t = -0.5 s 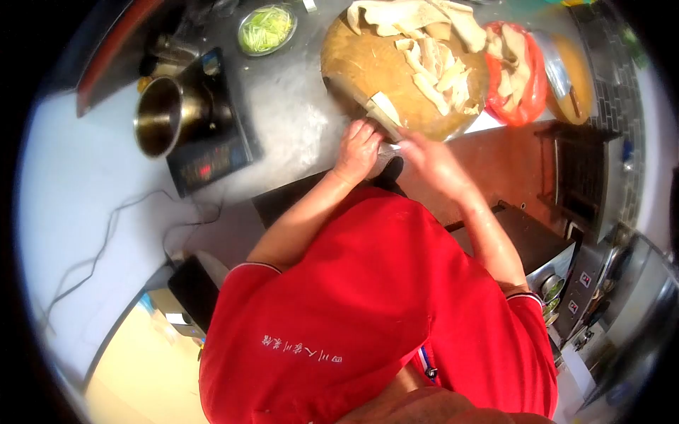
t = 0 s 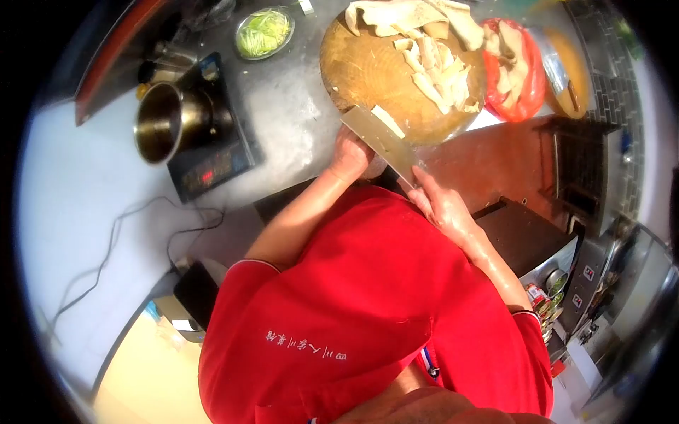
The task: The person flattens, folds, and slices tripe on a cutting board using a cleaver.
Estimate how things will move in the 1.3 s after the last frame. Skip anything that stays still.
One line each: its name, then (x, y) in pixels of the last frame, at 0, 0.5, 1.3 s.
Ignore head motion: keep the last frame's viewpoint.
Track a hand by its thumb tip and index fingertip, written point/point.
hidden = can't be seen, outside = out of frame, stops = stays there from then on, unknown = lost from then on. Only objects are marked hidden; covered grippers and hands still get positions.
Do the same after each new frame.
steel cleaver: (382, 143) (382, 150) (503, 90)
small pale strip of tripe: (388, 121) (388, 121) (414, 89)
left hand: (376, 137)/(381, 125) (378, 147)/(381, 130) (400, 94)/(404, 90)
right hand: (411, 195)/(417, 169) (403, 204)/(410, 176) (508, 134)/(499, 133)

